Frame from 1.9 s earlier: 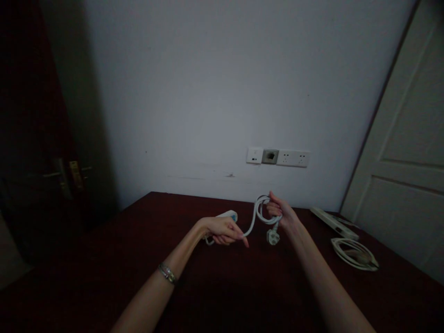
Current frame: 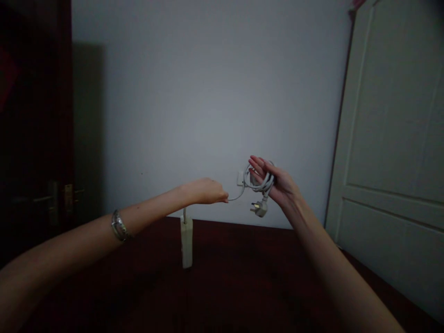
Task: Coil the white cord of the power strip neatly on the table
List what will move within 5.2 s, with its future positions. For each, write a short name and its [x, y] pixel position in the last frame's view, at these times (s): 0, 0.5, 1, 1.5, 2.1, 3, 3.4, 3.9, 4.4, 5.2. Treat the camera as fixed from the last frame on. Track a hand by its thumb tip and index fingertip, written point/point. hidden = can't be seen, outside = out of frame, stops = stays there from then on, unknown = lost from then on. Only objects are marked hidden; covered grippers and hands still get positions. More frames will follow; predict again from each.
white power strip with blue sockets and white cord: [187, 242] [186, 290] [219, 291] [247, 306] [191, 272] [220, 281] [222, 266] [224, 252] [228, 275] [214, 253]
left hand: [224, 203]/[220, 202] [236, 203]/[250, 201] [243, 193]/[247, 178] [248, 210]/[246, 226] [239, 204]/[231, 205] [239, 210]/[240, 209] [242, 182]/[234, 199] [241, 176]/[234, 194] [219, 182]/[214, 203] [217, 187]/[211, 207]
right hand: [263, 162]/[262, 159] [234, 183]/[236, 186] [249, 184]/[246, 195] [258, 174]/[267, 182] [248, 195]/[256, 203] [249, 189]/[253, 198] [245, 186]/[250, 200] [243, 175]/[248, 193] [245, 191]/[237, 204] [246, 230]/[242, 217]

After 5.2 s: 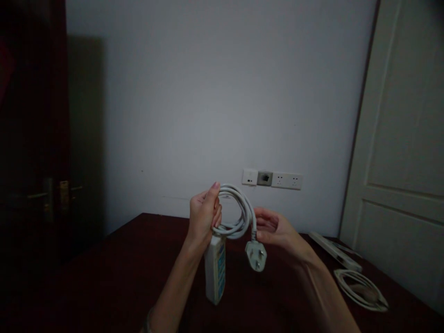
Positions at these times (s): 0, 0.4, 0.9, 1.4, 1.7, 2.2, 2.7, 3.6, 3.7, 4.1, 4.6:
white power strip with blue sockets and white cord: [216, 268] [225, 281] [221, 279] [209, 274] [215, 282] [213, 277] [232, 295] [211, 279] [213, 282] [210, 274] [217, 281]
left hand: [220, 184]/[213, 208] [223, 188]/[218, 212] [227, 190]/[223, 215] [229, 191]/[223, 215] [232, 193]/[225, 215] [235, 196]/[231, 213] [238, 198]/[236, 215] [231, 195]/[221, 215] [234, 196]/[223, 216] [231, 194]/[228, 211] [226, 192]/[233, 204]
right hand: [256, 239]/[251, 221] [256, 242]/[254, 223] [246, 227]/[245, 214] [242, 216]/[244, 213] [243, 214]/[244, 213] [244, 211]/[248, 216] [253, 220]/[251, 218] [258, 241]/[242, 233] [252, 245]/[240, 231] [240, 232]/[235, 224] [244, 226]/[239, 221]

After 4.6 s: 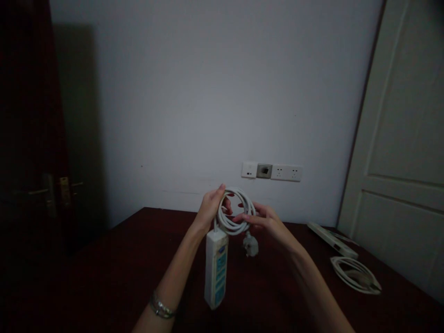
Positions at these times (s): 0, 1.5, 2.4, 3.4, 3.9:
white power strip with blue sockets and white cord: [216, 268] [233, 213] [245, 215] [251, 209] [251, 214]
left hand: [225, 184]/[232, 196] [237, 230]/[232, 210] [237, 224]/[239, 212] [254, 230]/[246, 203] [258, 240]/[256, 222]
right hand: [243, 217]/[238, 212] [266, 210]/[259, 208] [280, 220]/[273, 217] [260, 229]/[262, 217] [257, 236]/[252, 224]

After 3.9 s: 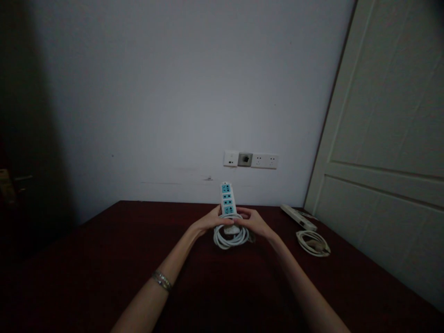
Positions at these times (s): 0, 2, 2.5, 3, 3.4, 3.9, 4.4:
white power strip with blue sockets and white cord: [228, 201] [268, 214] stops
left hand: [234, 224]/[233, 208] [225, 226]/[227, 230] [225, 228]/[228, 231] [226, 229]/[228, 232] [220, 227]/[223, 228] [207, 229]/[212, 231] [200, 230]/[205, 233]
right hand: [233, 220]/[230, 210] [275, 218]/[275, 221] unknown

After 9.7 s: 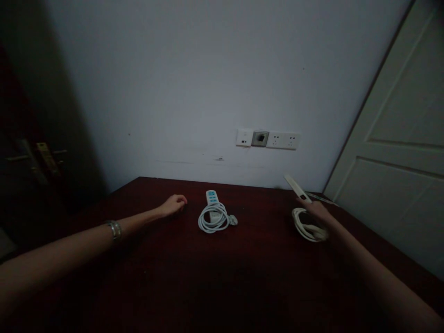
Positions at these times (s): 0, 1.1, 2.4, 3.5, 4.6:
beige power strip with coiled beige cord: [299, 191] [243, 204] stops
left hand: [184, 204]/[187, 203] [183, 202]/[187, 201] [213, 207]/[216, 202] [216, 211]/[215, 205] [215, 215]/[219, 208]
right hand: [293, 199]/[300, 208] [242, 212]/[258, 211] [238, 203]/[241, 206] [237, 222]/[232, 221] [220, 212]/[218, 209]

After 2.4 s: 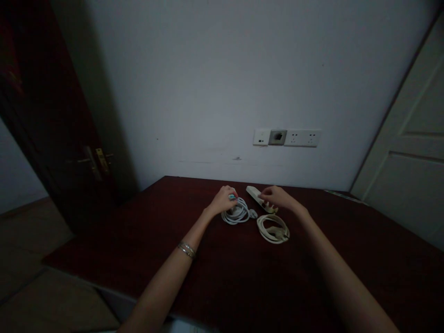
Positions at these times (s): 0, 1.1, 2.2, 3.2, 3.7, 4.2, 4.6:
left hand: [235, 201]/[238, 197] [237, 204]/[235, 200] [238, 207]/[240, 201] [237, 202]/[236, 199] [231, 208]/[236, 196] [222, 192]/[226, 187] [216, 174]/[217, 171]
right hand: [259, 197]/[261, 201] [257, 215]/[252, 215] [242, 205]/[239, 203] [242, 207]/[237, 201] [243, 205]/[238, 199] [244, 204]/[240, 201] [245, 215]/[241, 206]

